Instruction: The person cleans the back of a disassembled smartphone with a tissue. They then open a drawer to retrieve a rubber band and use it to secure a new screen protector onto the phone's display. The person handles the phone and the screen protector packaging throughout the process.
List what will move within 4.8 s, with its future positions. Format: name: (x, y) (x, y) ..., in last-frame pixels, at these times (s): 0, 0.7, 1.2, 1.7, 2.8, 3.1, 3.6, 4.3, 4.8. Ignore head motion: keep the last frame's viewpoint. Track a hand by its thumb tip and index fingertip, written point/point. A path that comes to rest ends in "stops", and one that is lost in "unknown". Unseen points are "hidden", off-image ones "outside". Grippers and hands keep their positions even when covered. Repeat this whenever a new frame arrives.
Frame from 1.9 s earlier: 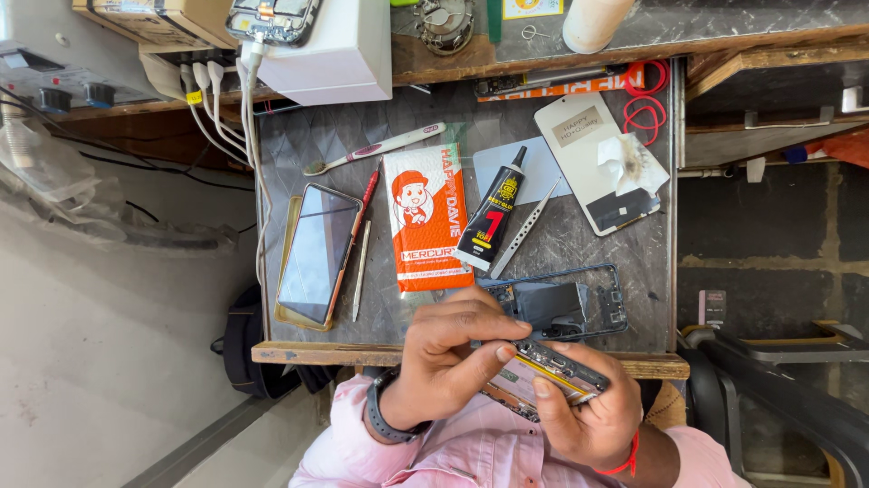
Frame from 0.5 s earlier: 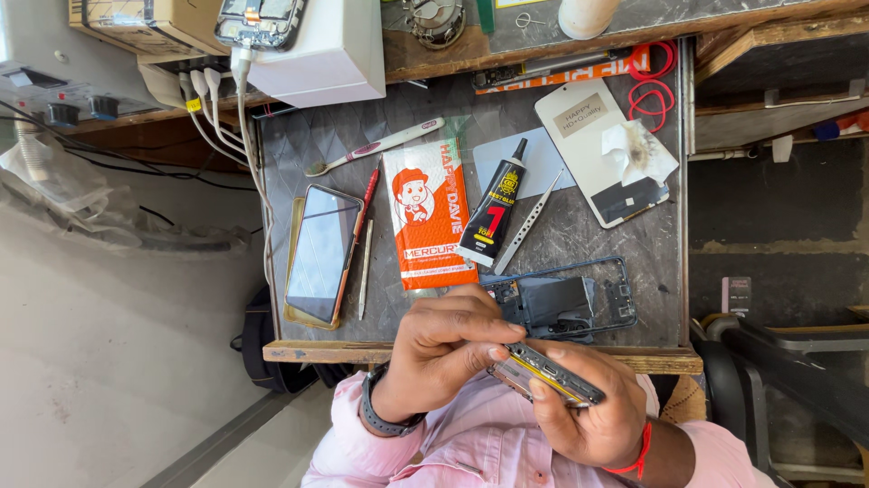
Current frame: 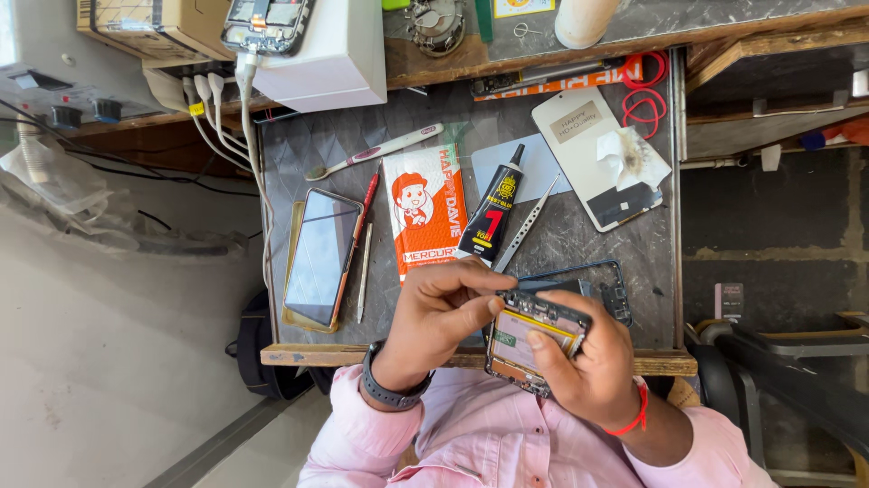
disassembled smartphone with black and orange screen film: (535, 342) (535, 347) (537, 344) (539, 350) (555, 338) (541, 303) (536, 278) (539, 281) (570, 256)
left hand: (500, 305)/(510, 286) (500, 298)/(508, 280) (495, 300)/(507, 282) (500, 305)/(510, 289) (465, 311)/(495, 284) (501, 314)/(494, 246) (501, 312)/(498, 245) (498, 315)/(502, 244) (506, 326)/(512, 266)
right hand: (535, 331)/(547, 298) (534, 329)/(541, 294) (537, 331)/(545, 298) (539, 341)/(555, 305) (556, 401)/(558, 386) (548, 367)/(530, 375) (576, 297)/(548, 273) (564, 315)/(550, 278) (580, 300)/(571, 257)

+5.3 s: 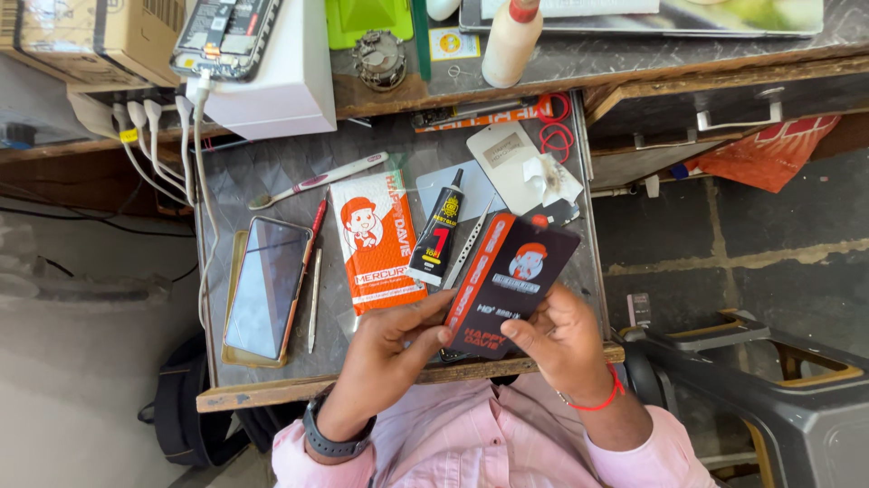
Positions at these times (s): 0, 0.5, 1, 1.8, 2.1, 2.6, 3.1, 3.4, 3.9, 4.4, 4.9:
disassembled smartphone with black and orange screen film: (511, 286) (473, 325) (472, 325) (593, 304) (563, 296) (496, 358) (496, 303) (497, 308) stops
left hand: (448, 332)/(452, 287) (435, 297)/(442, 290) (436, 298)/(436, 292) (506, 351)/(496, 327) (477, 326)/(481, 308) (470, 283)/(476, 249) (450, 270)/(459, 252) (452, 279)/(463, 262) (457, 286)/(465, 275) (462, 293)/(467, 283) (463, 289)/(469, 271)
right hand: (508, 326)/(508, 282) (484, 347)/(484, 335) (484, 348)/(482, 335) (617, 303)/(537, 264) (626, 262)/(537, 248) (534, 366)/(494, 335) (502, 308)/(495, 276) (501, 317)/(503, 296) (497, 328)/(507, 310) (497, 336)/(509, 311) (504, 329)/(510, 307)

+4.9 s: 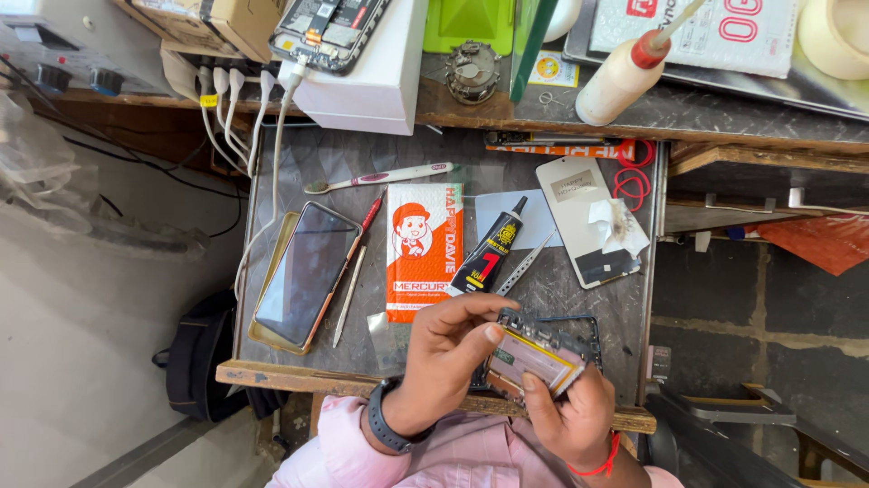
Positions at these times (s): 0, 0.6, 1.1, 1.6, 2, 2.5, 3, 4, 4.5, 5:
disassembled smartphone with black and orange screen film: (534, 359) (534, 359) (557, 322) (559, 344) (565, 352) (561, 348) (565, 374) (561, 374) stops
left hand: (501, 328)/(510, 310) (487, 324)/(497, 295) (517, 383)/(501, 302) (527, 395)/(516, 324) (532, 399)/(524, 336) (544, 421)/(525, 317) (523, 358)/(533, 354) (525, 367)/(530, 370) stops
right hand: (531, 374)/(542, 352) (544, 362)/(525, 313) (616, 331)/(587, 288) (604, 344)/(585, 320) (607, 348)/(588, 326) (629, 346)/(582, 299) (580, 350)/(560, 333) (575, 351)/(562, 337) stops

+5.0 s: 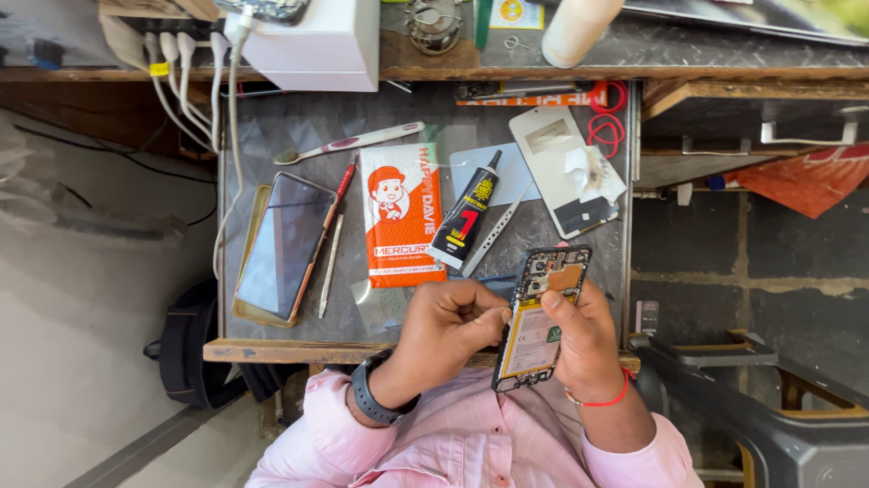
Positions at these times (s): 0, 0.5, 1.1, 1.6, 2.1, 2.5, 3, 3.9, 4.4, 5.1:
disassembled smartphone with black and orange screen film: (540, 319) (537, 319) (541, 319) (542, 320) (541, 321) (540, 320) (519, 326) (554, 311) (599, 285) (549, 283)
orange and white bubble pouch: (403, 214) (403, 214) (403, 214) (403, 214) (403, 214) (403, 214) (403, 214) (403, 214) (401, 210) (468, 217)
right hand: (552, 296)/(541, 284) (550, 295)/(537, 282) (551, 295)/(539, 283) (552, 297)/(538, 282) (551, 297)/(540, 282) (549, 296)/(537, 282) (512, 306)/(502, 287) (558, 292)/(548, 268) (638, 269)/(594, 240) (616, 253)/(546, 224)

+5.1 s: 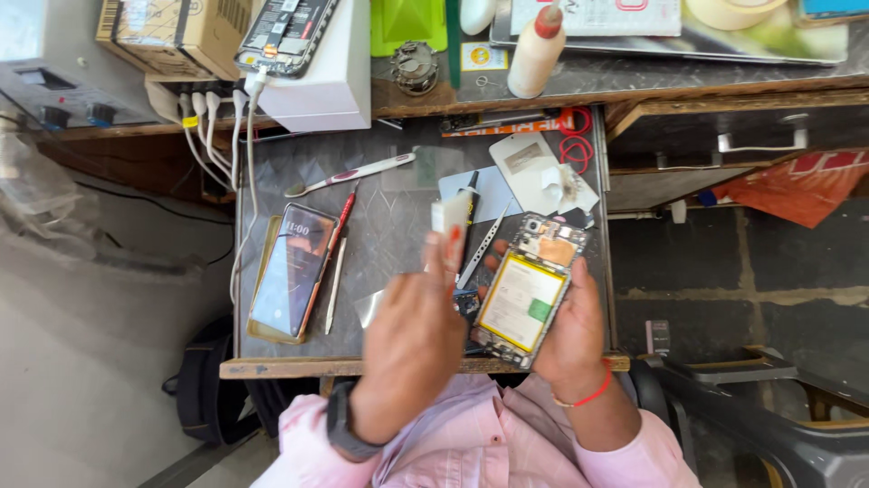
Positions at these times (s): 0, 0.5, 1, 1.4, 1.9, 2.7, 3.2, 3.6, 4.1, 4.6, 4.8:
disassembled smartphone with black and orange screen film: (528, 290) (511, 282) (491, 273) (483, 273) (438, 254) (434, 248) (425, 249) (431, 246) (439, 256) (479, 269) (501, 286)
orange and white bubble pouch: (449, 233) (534, 260) (485, 267) (490, 277) (458, 257) (460, 253) (448, 250) (449, 252) (455, 259) (485, 272) (486, 278)
wooden drawer with metal handle: (682, 183) (682, 183) (682, 183) (682, 183) (667, 197) (720, 214) stops
red rubber band: hidden hidden hidden hidden hidden hidden hidden hidden (564, 183) (522, 182) (522, 182)
red rubber band: hidden hidden hidden hidden hidden hidden hidden hidden (546, 201) (524, 210) (514, 215)
left hand: (445, 304)/(422, 231) (526, 336)/(516, 267) (464, 293)/(462, 237) (465, 289)/(460, 240) (428, 268)/(428, 232) (425, 262)/(423, 221) (419, 264)/(414, 225) (420, 265)/(417, 226) (427, 272)/(424, 233) (461, 284)/(459, 241) (460, 292)/(463, 254)
right hand: (582, 258)/(521, 238) (561, 272)/(523, 236) (531, 268)/(524, 226) (530, 270)/(514, 254) (665, 199)/(691, 173) (770, 290)/(767, 276) (717, 196)/(715, 198) (710, 204)/(711, 200) (571, 195)/(565, 171) (525, 277)/(498, 266) (502, 286)/(490, 266)

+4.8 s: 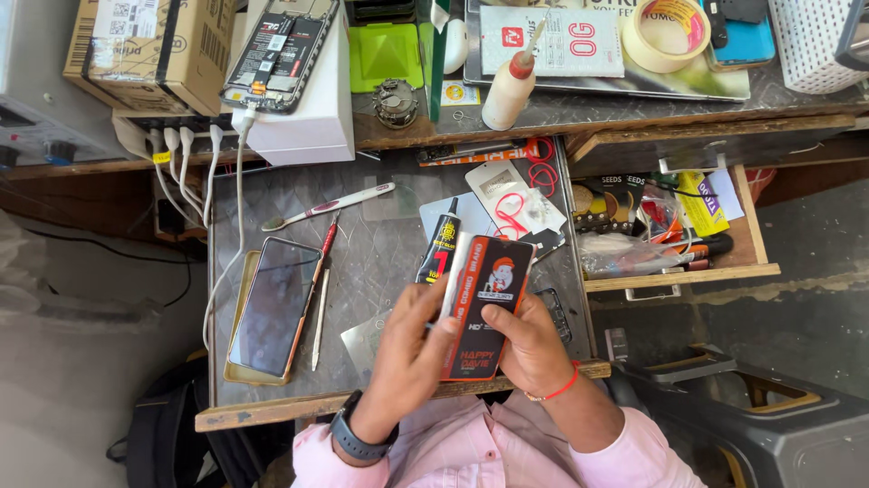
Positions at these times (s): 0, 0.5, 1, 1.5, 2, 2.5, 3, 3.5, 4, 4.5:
disassembled smartphone with black and orange screen film: (486, 308) (481, 340) (489, 339) (471, 336) (513, 315) (486, 331) (493, 324) (509, 307) (557, 275) (608, 302)
orange and white bubble pouch: (472, 301) (457, 345) (467, 351) (468, 330) (490, 299) (477, 327) (481, 317) (488, 300) (540, 273) (585, 296)
red rubber band: (509, 232) (509, 232) (509, 232) (509, 232) (509, 232) (509, 232) (509, 232) (509, 232) (509, 232) (504, 249)
red rubber band: hidden hidden (425, 327) (449, 313) (466, 320) (413, 288) hidden hidden hidden hidden
left hand: (447, 317)/(447, 279) (458, 330)/(468, 309) (412, 322)/(436, 299) (466, 348)/(449, 296) (475, 364)/(459, 292) (454, 322)/(439, 278) (404, 323)/(393, 317) (433, 441)/(433, 412) (418, 397)/(416, 384) (487, 283)/(480, 281)
right hand: (488, 308)/(474, 289) (489, 329)/(468, 320) (495, 322)/(464, 321) (467, 343)/(457, 327) (509, 326)/(502, 299) (485, 335)/(478, 299) (490, 332)/(491, 285) (508, 308)/(515, 267) (561, 283)/(570, 247) (613, 302)/(632, 260)

